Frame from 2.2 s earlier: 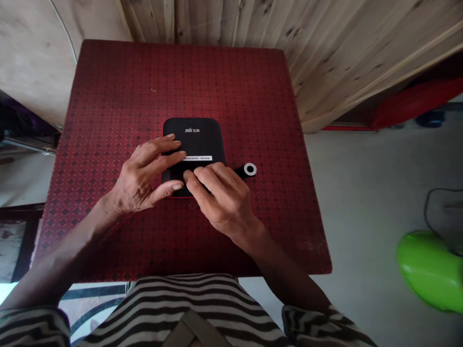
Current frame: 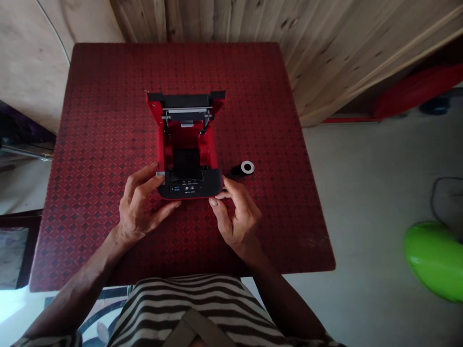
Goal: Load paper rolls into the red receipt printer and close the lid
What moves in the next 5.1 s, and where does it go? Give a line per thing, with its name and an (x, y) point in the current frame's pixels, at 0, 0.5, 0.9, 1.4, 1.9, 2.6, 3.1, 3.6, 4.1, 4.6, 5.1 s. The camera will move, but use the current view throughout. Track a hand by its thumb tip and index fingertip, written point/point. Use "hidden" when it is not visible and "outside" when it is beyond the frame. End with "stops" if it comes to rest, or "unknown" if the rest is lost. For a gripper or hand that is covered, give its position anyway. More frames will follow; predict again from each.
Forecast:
black paper roll with white end: (187, 159) (183, 155) (184, 154) (219, 199) (206, 221) stops
black paper roll with white end: (245, 169) (245, 169) (245, 169) (245, 169) (245, 169) (274, 166) (180, 155) (182, 157) (182, 162) stops
left hand: (178, 201)/(165, 177) (173, 199)/(162, 179) (173, 200)/(162, 178) (173, 200)/(161, 179) (176, 200)/(164, 178) (175, 199)/(164, 178) (173, 202)/(160, 178) (173, 202)/(160, 178) (173, 202)/(159, 177) (169, 128)/(148, 73) (179, 109)/(176, 78)
right hand: (212, 199)/(216, 178) (182, 152)/(178, 158) (183, 154)/(179, 155) (211, 207)/(208, 192) (212, 230)/(209, 213) (262, 179)/(257, 159) (193, 156)/(180, 158) (191, 153)/(184, 160) (197, 159)/(172, 156) (190, 176)/(183, 180) (203, 170)/(191, 180)

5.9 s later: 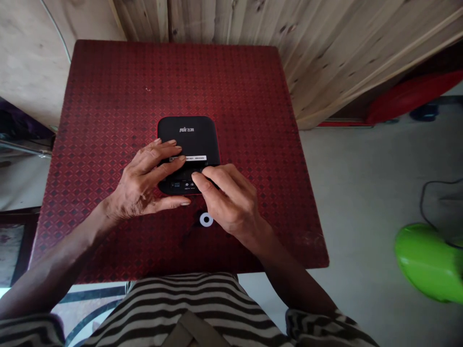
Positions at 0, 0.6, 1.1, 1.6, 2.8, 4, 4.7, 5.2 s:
black and red receipt printer lid: (188, 139) (187, 104) stops
black paper roll with white end: (206, 219) (206, 219) (206, 219) (206, 219) (206, 219) (206, 219) (207, 221) (185, 154)
left hand: (187, 203)/(191, 162) (183, 201)/(172, 164) (173, 197)/(165, 173) (171, 197)/(165, 174) (173, 198)/(163, 173) (177, 196)/(166, 172) (177, 197)/(165, 173) (173, 199)/(162, 175)
right hand: (205, 183)/(190, 181) (234, 173)/(228, 162) (218, 172)/(209, 173) (218, 173)/(208, 171) (183, 151)/(179, 155) (242, 176)/(247, 167) (203, 222)/(199, 213) (196, 154)/(181, 154)

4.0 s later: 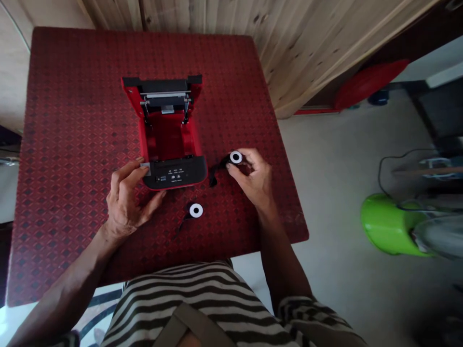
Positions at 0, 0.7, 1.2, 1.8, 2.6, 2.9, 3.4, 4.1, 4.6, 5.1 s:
black and red receipt printer lid: (163, 93) (163, 93) (163, 93) (163, 93) (163, 93) (163, 93) (169, 125) (169, 131) (163, 92) (163, 92)
black paper roll with white end: (195, 210) (198, 211) (170, 146) (168, 150) stops
left hand: (164, 190)/(150, 166) (164, 191)/(149, 168) (161, 194)/(146, 169) (160, 193)/(144, 167) (159, 196)/(142, 166) (135, 134)/(102, 77) (160, 177)/(162, 141) (175, 194)/(167, 155) (162, 191)/(152, 169) (161, 190)/(150, 168)
right hand: (227, 165)/(232, 155) (193, 213)/(188, 205) (179, 146)/(165, 146) (176, 146)/(170, 151) (169, 173)/(164, 169) (179, 161)/(169, 168) (180, 166)/(171, 169) (180, 167)/(169, 169) (192, 191)/(200, 169) (192, 186)/(196, 168)

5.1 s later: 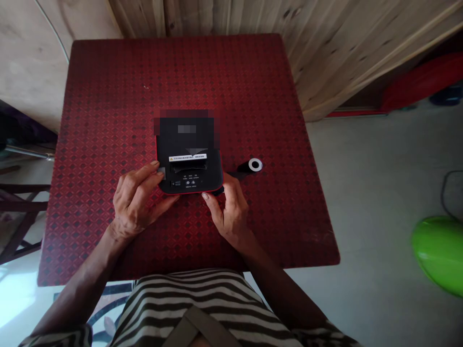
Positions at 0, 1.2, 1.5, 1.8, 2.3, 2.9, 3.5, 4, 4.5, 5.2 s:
black paper roll with white end: (184, 156) (184, 156) (184, 150) (185, 151) (191, 142) (217, 219) (212, 219) stops
black paper roll with white end: (253, 166) (253, 166) (253, 166) (253, 166) (253, 166) (253, 166) (253, 166) (260, 163) (183, 146) (184, 153)
right hand: (206, 193)/(211, 175) (222, 176)/(218, 160) (184, 146)/(181, 152) (186, 150)/(181, 156) (196, 154)/(187, 145) (222, 226)/(210, 213) (258, 192)/(265, 182) (247, 170)/(252, 159) (196, 152)/(180, 146) (189, 150)/(182, 156)

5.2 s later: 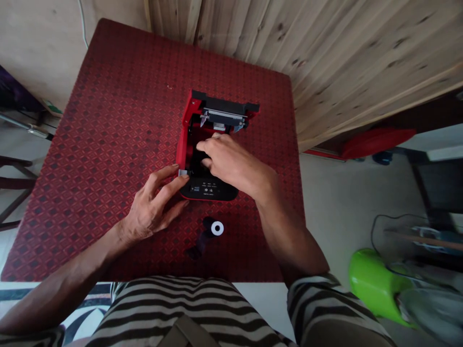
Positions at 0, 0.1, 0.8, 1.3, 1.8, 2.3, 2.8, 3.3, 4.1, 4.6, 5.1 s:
black and red receipt printer lid: (224, 109) (224, 109) (224, 109) (224, 137) (218, 143) (219, 144) (227, 108) stops
black paper roll with white end: (202, 158) (201, 158) (210, 162) hidden hidden hidden hidden hidden (200, 156) (202, 153) (282, 165)
left hand: (183, 200)/(188, 175) (182, 200)/(188, 176) (201, 144)/(200, 77) (203, 160)/(219, 142) (206, 207)/(215, 167) (204, 205)/(210, 168) (187, 197)/(193, 176) (187, 196)/(190, 175) (192, 202)/(191, 174) (190, 197)/(194, 174) (194, 200)/(194, 173)
right hand: (206, 157)/(198, 161) (207, 157)/(198, 161) (222, 172)/(207, 173) (228, 183)/(212, 181) (228, 189)/(213, 181) (243, 188)/(243, 171) (236, 183)/(225, 177) (237, 185)/(225, 177) (202, 150)/(197, 158) (199, 157)/(201, 156) (270, 175)/(278, 160)

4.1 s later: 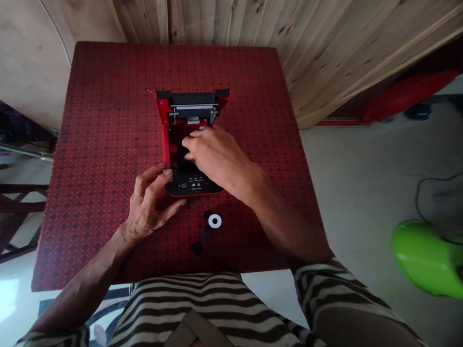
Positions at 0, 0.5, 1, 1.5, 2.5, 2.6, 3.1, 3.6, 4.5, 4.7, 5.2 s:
black paper roll with white end: (214, 221) (214, 221) (214, 221) (214, 221) (200, 153) (190, 152) (188, 153) (188, 159) (184, 159) (184, 159) (193, 160)
black paper roll with white end: (187, 154) (188, 151) (266, 147) (247, 168) hidden hidden hidden hidden (244, 173) stops
left hand: (184, 200)/(171, 174) (181, 196)/(174, 173) (186, 198)/(174, 173) (185, 197)/(174, 172) (182, 198)/(172, 174) (182, 198)/(172, 174) (182, 198)/(173, 172) (182, 198)/(173, 172) (182, 197)/(173, 172) (183, 197)/(173, 172) (181, 199)/(168, 165)
right hand: (187, 148)/(183, 157) (184, 155)/(185, 154) (253, 161)/(259, 144) (246, 181)/(254, 162) (208, 161)/(193, 153) (200, 155)/(188, 154) (194, 149)/(186, 151) (189, 157)/(186, 163) (193, 162)/(193, 175) (194, 161)/(191, 176) (193, 149)/(187, 158)

